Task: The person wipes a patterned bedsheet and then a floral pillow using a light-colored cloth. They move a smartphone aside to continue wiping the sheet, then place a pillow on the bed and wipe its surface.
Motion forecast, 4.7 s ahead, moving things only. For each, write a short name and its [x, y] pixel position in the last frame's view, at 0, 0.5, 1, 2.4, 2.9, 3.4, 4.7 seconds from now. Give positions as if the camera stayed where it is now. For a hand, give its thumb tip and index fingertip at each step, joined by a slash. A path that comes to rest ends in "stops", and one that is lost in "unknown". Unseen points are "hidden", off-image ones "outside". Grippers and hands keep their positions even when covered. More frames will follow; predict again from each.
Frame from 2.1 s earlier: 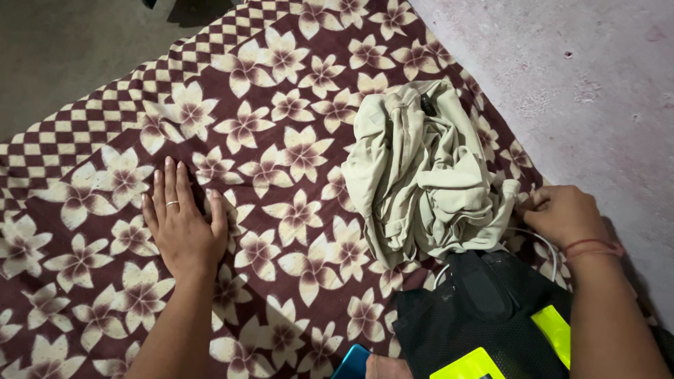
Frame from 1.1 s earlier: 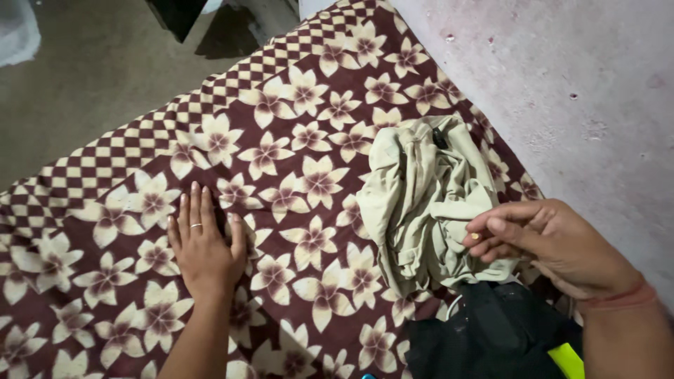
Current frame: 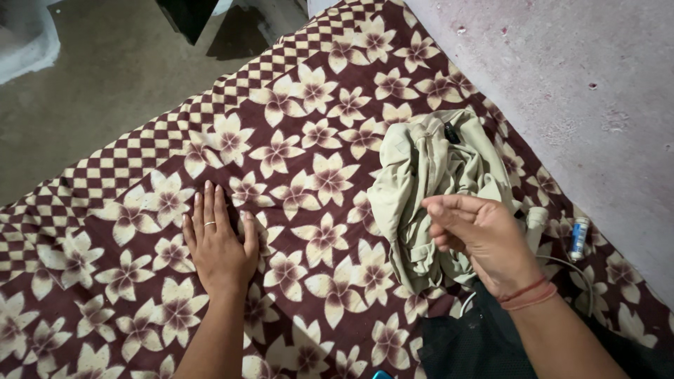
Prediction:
light beige cloth: [442, 184] [442, 184] [441, 170] [528, 201] [344, 237] [340, 199] [250, 250]
left hand: [245, 217]/[214, 188] [245, 215]/[213, 187] [243, 215]/[210, 186] [241, 211]/[210, 182] [246, 212]/[220, 179] [207, 242]/[173, 192] [149, 284]/[96, 261]
right hand: [439, 207]/[425, 205] [397, 245]/[420, 167] [447, 197]/[447, 152] [528, 217]/[542, 175] [350, 283]/[302, 266] [371, 233]/[325, 198] [270, 213]/[269, 222]

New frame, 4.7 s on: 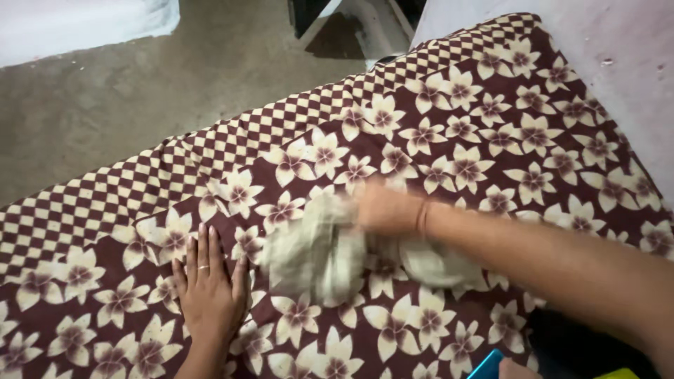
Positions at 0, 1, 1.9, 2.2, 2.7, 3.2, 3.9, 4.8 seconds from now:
light beige cloth: [332, 247] [342, 145] [342, 248] [354, 242] [342, 275] [371, 168] [390, 188] [370, 177]
left hand: [244, 257]/[208, 227] [231, 257]/[204, 230] stops
right hand: [357, 218]/[353, 225] [331, 177]/[313, 157] [341, 285]/[342, 278] [363, 232]/[357, 230] [344, 296]/[328, 307] [405, 244]/[384, 239] [472, 359]/[468, 358] [387, 205]/[343, 176]

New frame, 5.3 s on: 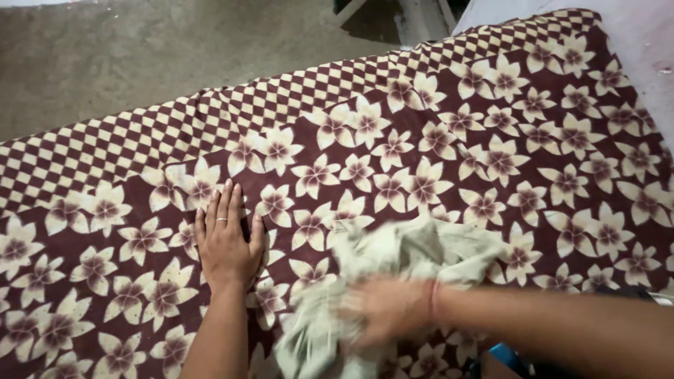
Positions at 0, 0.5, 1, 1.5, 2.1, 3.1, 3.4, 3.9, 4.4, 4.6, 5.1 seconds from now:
light beige cloth: [374, 274] [370, 252] [380, 184] [377, 278] [358, 279] [372, 247] [409, 142] [364, 218] [356, 284] [337, 278] [405, 153]
blue smartphone: [503, 357] [503, 357] [503, 357] [503, 357] [503, 357] [503, 357] [503, 357] [503, 357] [503, 357] [503, 357] [479, 372]
right hand: [342, 349]/[319, 307] [374, 286]/[339, 285] [385, 195]/[358, 192] [375, 342]/[343, 345] [372, 329]/[343, 336] [397, 266]/[377, 265] [415, 187]/[389, 153] [394, 235]/[364, 228] [369, 343]/[347, 331] [362, 283]/[339, 266] [466, 344]/[465, 334]

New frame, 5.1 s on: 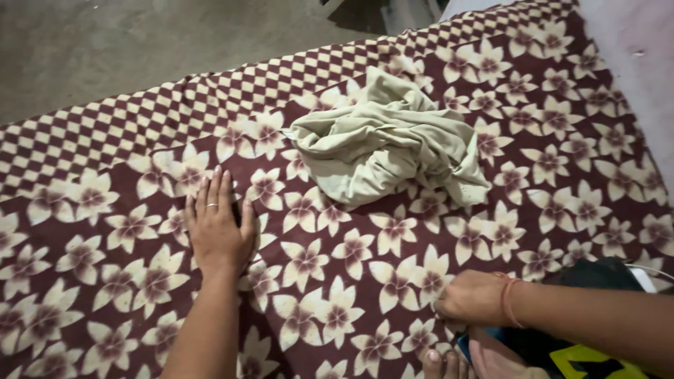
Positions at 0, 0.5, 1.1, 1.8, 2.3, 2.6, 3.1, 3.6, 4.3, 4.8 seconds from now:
light beige cloth: [388, 142] [388, 142] [388, 142] [433, 185] [477, 105] [457, 208] [473, 141] [467, 130] [462, 125] [435, 214]
blue smartphone: [469, 342] [466, 313] [155, 270] [155, 270] [155, 270] [155, 270] [155, 270] hidden hidden hidden
left hand: [246, 201]/[223, 171] [252, 201]/[223, 176] [284, 217]/[252, 190] [282, 203]/[280, 167] [299, 202]/[290, 167] [297, 202]/[290, 166] [297, 197]/[290, 162] [302, 194]/[292, 159] stops
right hand: [456, 318]/[455, 308] [445, 283]/[445, 282] [297, 204]/[273, 149] [348, 232]/[319, 242] [433, 147]/[412, 128] [380, 279]/[351, 289] [386, 212]/[362, 192] [421, 176]/[408, 159] [433, 146]/[430, 135] [364, 276]/[349, 251]

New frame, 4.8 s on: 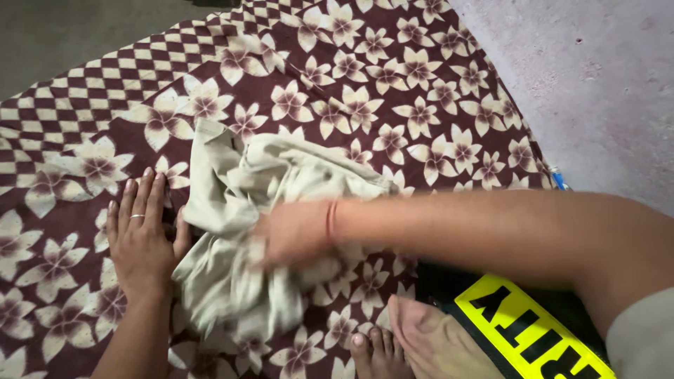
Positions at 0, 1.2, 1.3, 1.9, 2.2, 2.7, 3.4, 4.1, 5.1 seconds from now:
light beige cloth: [269, 221] [163, 247] [158, 306] [162, 151] [95, 285] [184, 236] [105, 321] [107, 317] [141, 263]
left hand: [181, 214]/[159, 174] [114, 306]/[66, 267] [88, 309]/[37, 272] [93, 288]/[49, 259] [84, 286]/[49, 233] outside outside outside outside
right hand: [268, 283]/[249, 260] [188, 260]/[108, 288] [192, 317]/[122, 369] [172, 168]/[117, 133] [145, 349]/outside [190, 268]/[150, 264] [154, 370]/outside [162, 365]/outside [135, 275]/[135, 268]

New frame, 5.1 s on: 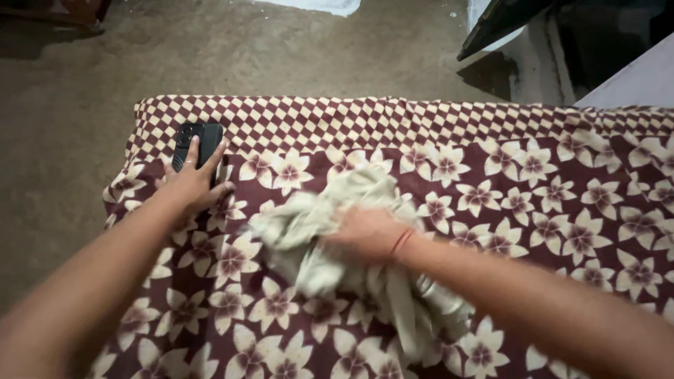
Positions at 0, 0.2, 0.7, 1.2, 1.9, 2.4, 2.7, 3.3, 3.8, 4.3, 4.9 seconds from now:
light beige cloth: [348, 242] [417, 174] [280, 307] [299, 242] [351, 167] [369, 186] [351, 183] [439, 104] [438, 186] [437, 194] [440, 185]
smartphone in black case: [198, 151] [192, 170] stops
left hand: [232, 189]/[226, 146] [217, 256]/[193, 177] [190, 333]/[161, 248] [187, 329]/[167, 231] [188, 326]/[168, 228] [190, 320]/[172, 227] [189, 316]/[184, 229] [202, 317]/[222, 247] [234, 326]/[249, 260] [328, 267]/[322, 253] [319, 235]/[312, 234]
right hand: [337, 246]/[338, 241] [397, 161]/[388, 139] [260, 361]/[256, 356] [276, 286]/[255, 278] [322, 183]/[322, 173] [372, 189]/[372, 182] [357, 214]/[330, 209] [410, 156]/[387, 135] [446, 196]/[429, 174] [427, 198]/[429, 177] [419, 197]/[423, 169]

